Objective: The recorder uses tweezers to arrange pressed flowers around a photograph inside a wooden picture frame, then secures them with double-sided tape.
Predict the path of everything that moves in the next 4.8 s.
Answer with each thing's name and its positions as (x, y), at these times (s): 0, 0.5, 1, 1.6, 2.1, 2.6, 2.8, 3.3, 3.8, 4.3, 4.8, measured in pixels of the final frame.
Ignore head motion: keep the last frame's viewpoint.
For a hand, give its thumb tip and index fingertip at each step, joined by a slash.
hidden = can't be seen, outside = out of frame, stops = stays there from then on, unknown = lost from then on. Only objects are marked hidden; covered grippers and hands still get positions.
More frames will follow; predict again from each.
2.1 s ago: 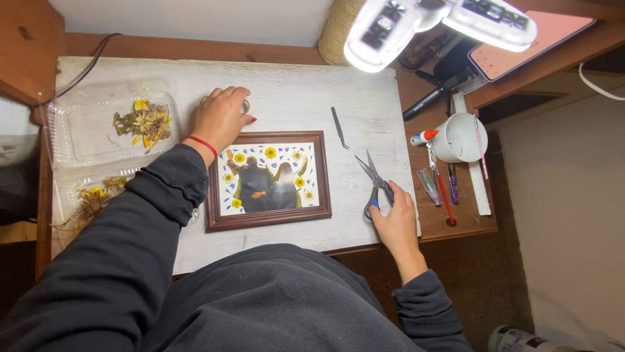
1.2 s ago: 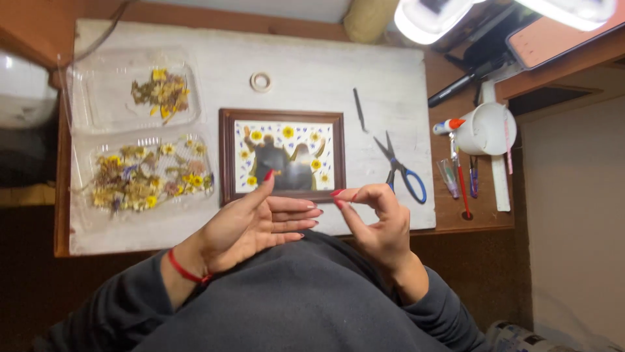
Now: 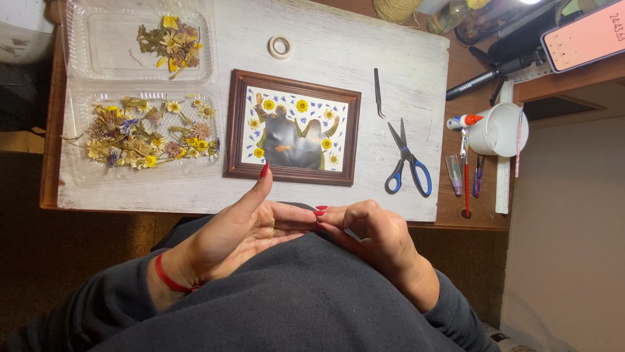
curved black tweezers: (378, 93) (378, 93) (378, 93) (378, 93) (378, 93) (378, 93) (378, 93) (374, 87) (394, 91) (358, 142) (357, 150)
left hand: (264, 169)/(322, 221) (263, 169)/(322, 221) (263, 171)/(319, 220) (264, 168)/(317, 199) (260, 164)/(305, 181) (257, 157)/(300, 174) (257, 153)/(301, 170) (253, 147)/(300, 164) (251, 148)/(297, 162) (259, 151)/(300, 157) (261, 153)/(307, 162)
right hand: (327, 227)/(347, 217) (329, 226)/(343, 203) (325, 227)/(344, 215) (337, 204)/(368, 198) (395, 112)/(411, 116) (400, 107)/(403, 99) (399, 111)/(405, 103) (371, 97)/(382, 94) (391, 100)/(386, 92) (354, 150)/(346, 137) (346, 157)/(344, 147)

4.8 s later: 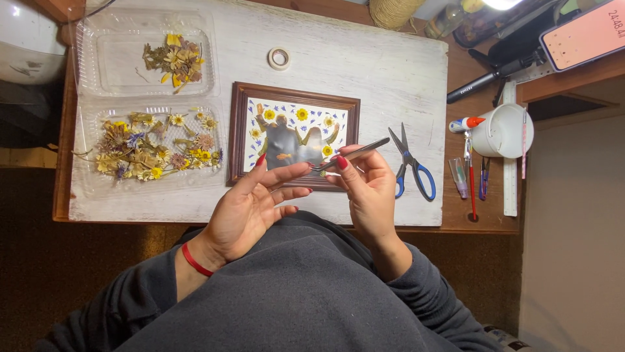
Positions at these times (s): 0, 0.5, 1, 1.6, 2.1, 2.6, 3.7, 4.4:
curved black tweezers: (353, 154) (351, 156) (358, 156) (370, 123) (358, 122) (351, 127) (374, 77) (377, 86)
tiny blue petal: hidden hidden hidden hidden (339, 143) (340, 142) (352, 89) (358, 91)
left hand: (260, 161)/(305, 168) (264, 164)/(306, 169) (267, 165)/(308, 167) (259, 162)/(293, 157) (256, 163)/(289, 156) stops
right hand: (343, 162)/(342, 152) (339, 162)/(338, 153) (345, 161)/(344, 155) (362, 128)/(364, 125) (355, 131)/(356, 126) (348, 133)/(353, 133) (370, 81)/(373, 78) (375, 89)/(375, 87)

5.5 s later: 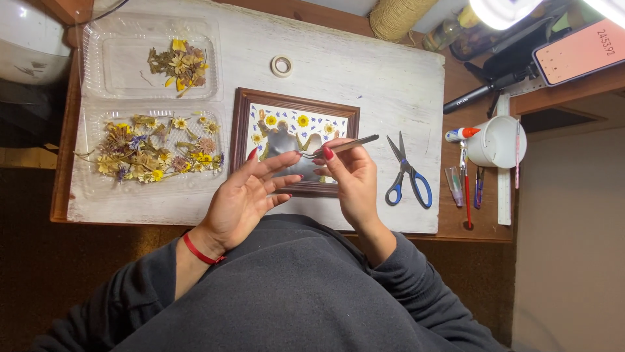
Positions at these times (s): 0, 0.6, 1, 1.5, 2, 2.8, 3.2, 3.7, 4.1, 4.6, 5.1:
curved black tweezers: (343, 147) (337, 152) (336, 152) (344, 149) (378, 136) (349, 152) stops
left hand: (254, 157)/(295, 157) (255, 159)/(294, 158) (256, 160)/(295, 159) (271, 166)/(301, 157) (281, 171)/(304, 168) (277, 164)/(308, 166) (279, 166)/(309, 167) (283, 168)/(310, 168) stops
right hand: (329, 153)/(325, 146) (321, 158)/(319, 152) (319, 159)/(317, 153) (329, 155)/(328, 155) (362, 141)/(362, 140) (334, 162)/(334, 154) (332, 163)/(331, 157) (329, 163)/(330, 158) (329, 163)/(329, 159) (335, 162)/(335, 157) (330, 163)/(330, 160)

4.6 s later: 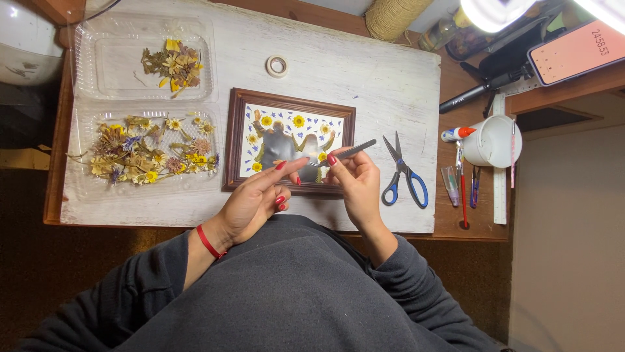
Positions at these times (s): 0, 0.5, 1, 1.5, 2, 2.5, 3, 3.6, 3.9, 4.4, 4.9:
curved black tweezers: (347, 153) (345, 154) (341, 156) (342, 156) (343, 156) (350, 156) (343, 158) (346, 159) (341, 158) (341, 159) (366, 135)
left hand: (281, 167)/(308, 162) (282, 169)/(309, 162) (281, 167)/(309, 161) (281, 166)/(308, 161) (282, 166)/(309, 160) (280, 166)/(306, 156) (280, 166)/(307, 155) (283, 169)/(306, 155) (282, 167)/(306, 156) (281, 168)/(306, 154) (293, 174)/(301, 169)
right hand: (333, 160)/(332, 155) (327, 161)/(328, 158) (330, 159)/(328, 156) (329, 159)/(328, 155) (326, 161)/(326, 158) (338, 159)/(337, 154) (330, 160)/(331, 156) (332, 162)/(333, 157) (330, 159)/(329, 153) (326, 160)/(329, 158) (354, 140)/(357, 139)

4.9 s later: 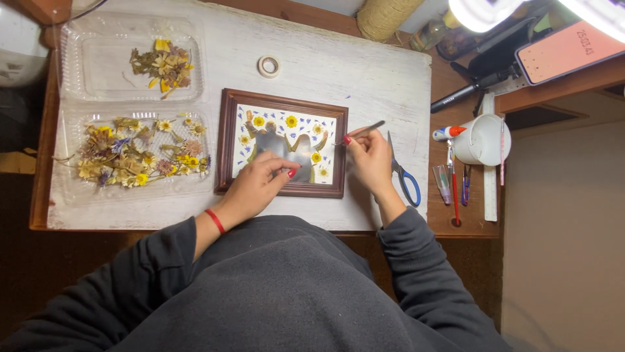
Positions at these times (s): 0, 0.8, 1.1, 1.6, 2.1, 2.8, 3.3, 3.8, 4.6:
curved black tweezers: (360, 134) (351, 133) (350, 132) (350, 132) (348, 142) (348, 142) (367, 128) (380, 96) (359, 107)
left hand: (288, 174)/(296, 169) (318, 166)/(323, 151) (320, 167)/(324, 151) (320, 170)/(322, 150) (321, 173)/(323, 150) (320, 171)/(323, 149) (321, 172)/(327, 150) (298, 153)/(299, 134) (341, 127)/(344, 97)
right hand: (348, 139)/(351, 138) (341, 140)/(343, 138) (341, 140)/(344, 137) (341, 140)/(344, 138) (342, 144)/(343, 141) (344, 145)/(344, 142) (359, 131)/(358, 128) (370, 98)/(371, 98) (359, 107)/(368, 98)

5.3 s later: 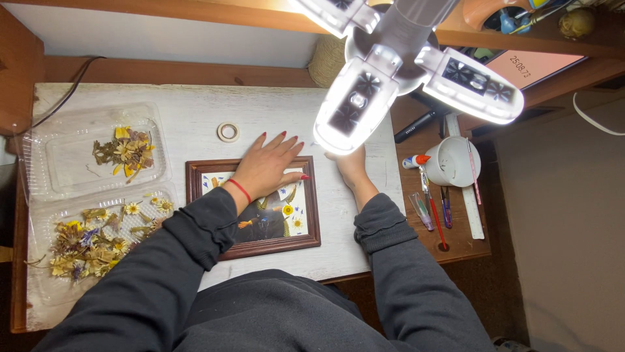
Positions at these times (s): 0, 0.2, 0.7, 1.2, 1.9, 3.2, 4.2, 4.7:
curved black tweezers: (323, 156) (322, 157) (323, 176) (322, 178) (322, 179) (322, 184) (321, 183) (335, 163)
tiny blue petal: (314, 159) (314, 163) (305, 196) (303, 198) (303, 198) (304, 200) (303, 198) hidden
left hand: (304, 178)/(301, 143) (289, 186)/(284, 160) (288, 230)/(290, 209) (295, 230)/(296, 206) (301, 232)/(298, 204) (297, 232)/(295, 206) (269, 204)/(266, 186) (234, 146)/(233, 138)
right hand: (325, 150)/(334, 136) (324, 156)/(324, 151) (314, 187)/(319, 177) (313, 188)/(318, 181) (314, 189)/(318, 181) (313, 192)/(318, 187) (314, 191)/(317, 186) (329, 170)/(329, 162)

